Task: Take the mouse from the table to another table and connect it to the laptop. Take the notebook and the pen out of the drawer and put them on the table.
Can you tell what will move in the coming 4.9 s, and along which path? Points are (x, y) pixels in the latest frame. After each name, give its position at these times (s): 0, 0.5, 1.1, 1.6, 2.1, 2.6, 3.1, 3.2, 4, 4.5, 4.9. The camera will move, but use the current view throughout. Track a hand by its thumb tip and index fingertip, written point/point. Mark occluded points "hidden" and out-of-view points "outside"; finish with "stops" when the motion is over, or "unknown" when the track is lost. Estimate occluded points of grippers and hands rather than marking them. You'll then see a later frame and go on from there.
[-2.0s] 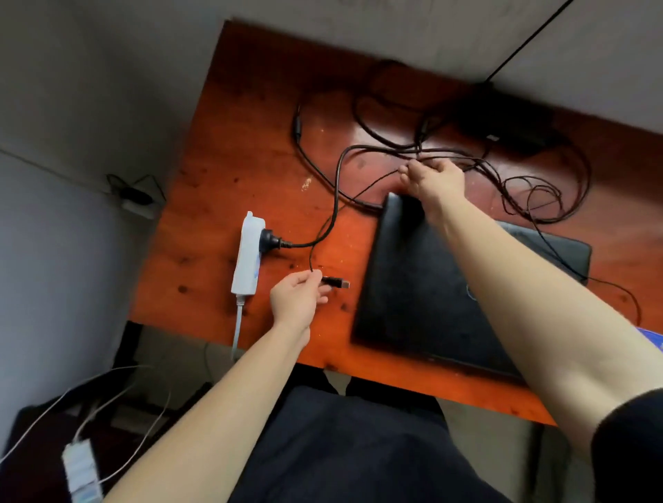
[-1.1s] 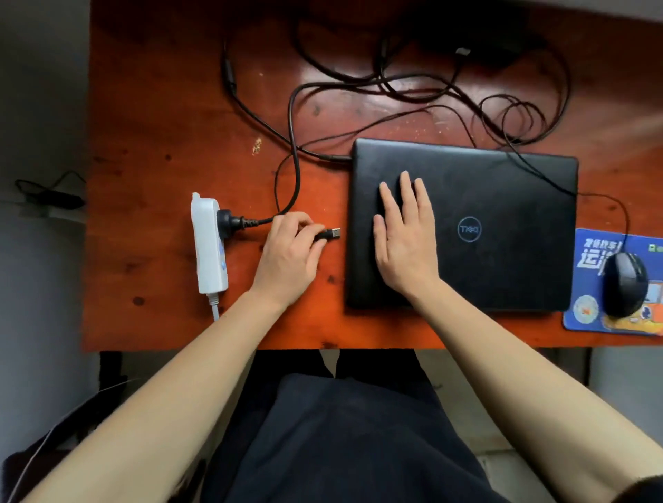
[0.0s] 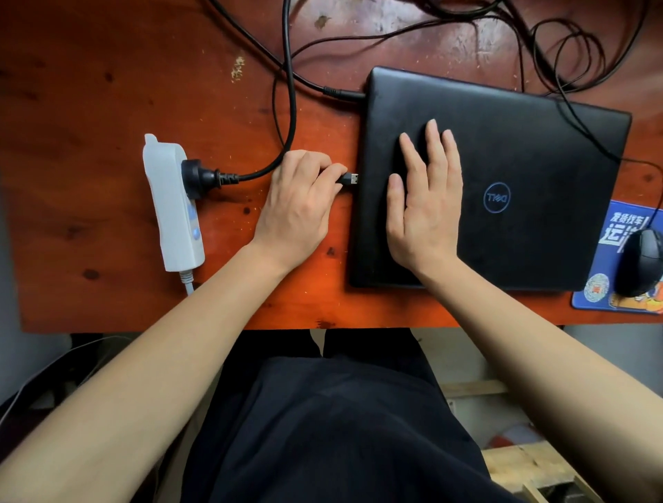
left hand: (331, 180)/(334, 169) (332, 170)/(335, 159) (339, 174)/(339, 164) (341, 183)/(332, 158) (321, 191)/(328, 168) (324, 191)/(327, 170) (296, 254)/(240, 225) (240, 342)/(131, 305) unknown
right hand: (400, 172)/(412, 136) (400, 173)/(410, 136) (400, 173)/(411, 137) (399, 173)/(410, 136) (401, 173)/(413, 135) (397, 174)/(410, 135) (422, 189)/(424, 119) (412, 184)/(408, 82) unknown

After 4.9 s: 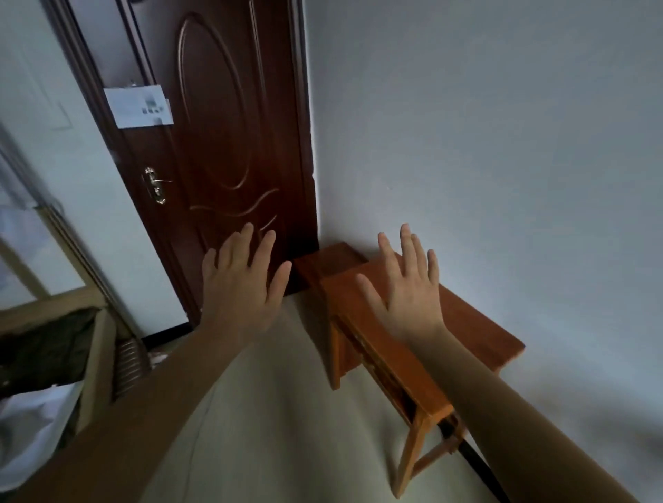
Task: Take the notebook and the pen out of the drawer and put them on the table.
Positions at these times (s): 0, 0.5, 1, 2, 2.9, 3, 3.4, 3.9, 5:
left hand: (282, 265)/(265, 237) (223, 193)/(212, 181) (238, 152)/(234, 145) (306, 149)/(312, 144) (301, 252)/(292, 258) (298, 257)/(292, 264) (299, 269)/(298, 271) (298, 262)/(298, 267) (289, 280)/(293, 278)
right hand: (363, 273)/(383, 236) (280, 197)/(294, 173) (282, 159)/(293, 142) (328, 160)/(344, 152) (305, 278)/(308, 288) (306, 288)/(310, 297) (317, 308)/(325, 315) (316, 302)/(325, 310) (304, 306)/(315, 306)

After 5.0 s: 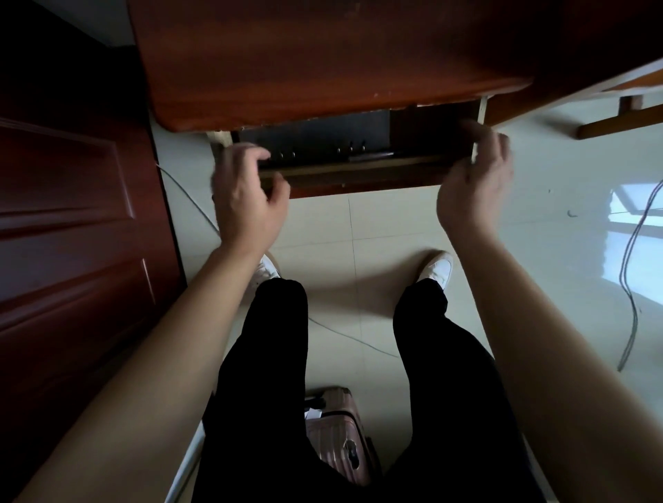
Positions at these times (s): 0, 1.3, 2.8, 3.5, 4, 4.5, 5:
wooden drawer: (352, 156) (329, 162) stops
gray ring-bound notebook: (316, 138) (313, 139) (323, 178) (292, 207) (236, 101) (215, 28) (222, 46)
pen with black cap: (371, 157) (397, 11) (415, 14) stops
left hand: (276, 178)/(262, 159) (290, 170)/(281, 173) (287, 220)/(291, 182) (216, 225)/(104, 145) (120, 161)/(48, 128) (234, 114)/(201, 72) (188, 134)/(249, 151)
right hand: (465, 172)/(464, 129) (418, 47)/outside (405, 171)/(400, 192) (389, 180)/(373, 186) (342, 137)/(343, 114) (358, 114)/(362, 93) (420, 162)/(406, 169)

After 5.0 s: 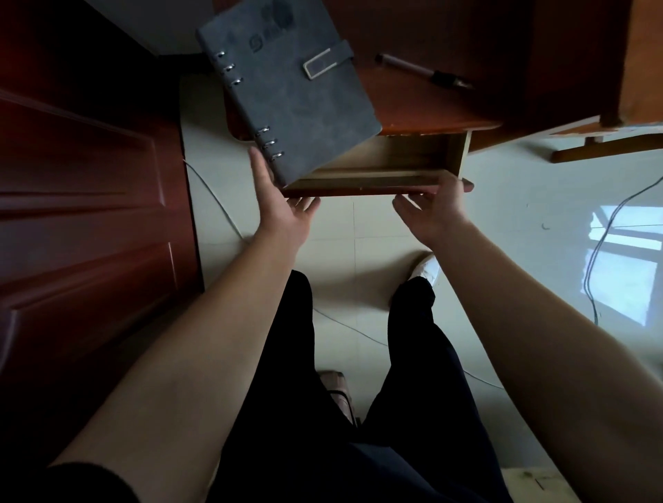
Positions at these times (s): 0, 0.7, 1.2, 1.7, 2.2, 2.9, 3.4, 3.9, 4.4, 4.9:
wooden drawer: (363, 169) (375, 132) hidden hidden hidden hidden hidden hidden hidden hidden
gray ring-bound notebook: (290, 85) (288, 83) (289, 79) (289, 99) (345, 145) outside outside outside outside outside
pen with black cap: (425, 72) (425, 72) (425, 72) (408, 73) (444, 146) outside outside outside outside outside
left hand: (262, 144)/(295, 158) (243, 105)/(280, 107) (286, 118)/(282, 136) (272, 123)/(274, 134) (306, 157)/(299, 138) unknown
right hand: (422, 175)/(411, 179) (428, 112)/(425, 115) (424, 97)/(454, 51) (411, 81)/(417, 81) (430, 107)/(410, 121) outside outside outside outside outside

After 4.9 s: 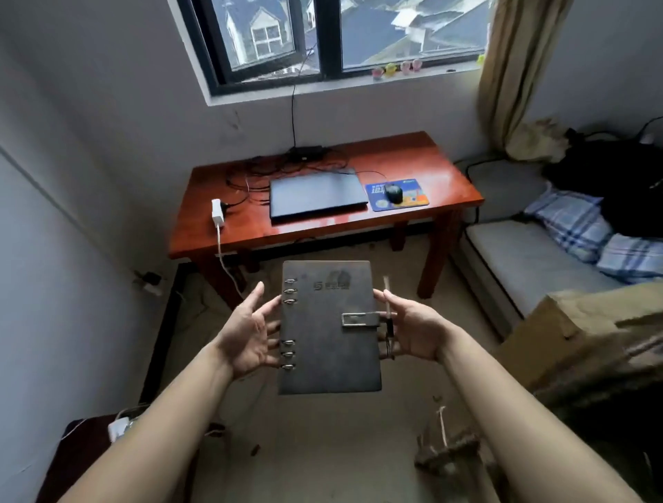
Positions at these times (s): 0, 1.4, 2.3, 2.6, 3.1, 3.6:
gray ring-bound notebook: (329, 326) (390, 152) stops
pen with black cap: (390, 317) (413, 135) (415, 146) (412, 141) (376, 164) (368, 160)
left hand: (264, 283)/(296, 295) (370, 130)/(376, 140) (376, 135)/(381, 144) (368, 142)/(365, 150) (353, 180)/(340, 177) (354, 182)/(341, 175)
right hand: (382, 294)/(363, 297) (409, 131)/(404, 134) (412, 140)/(408, 146) (409, 139)/(407, 141) (379, 167)/(379, 164) (367, 162)/(370, 163)

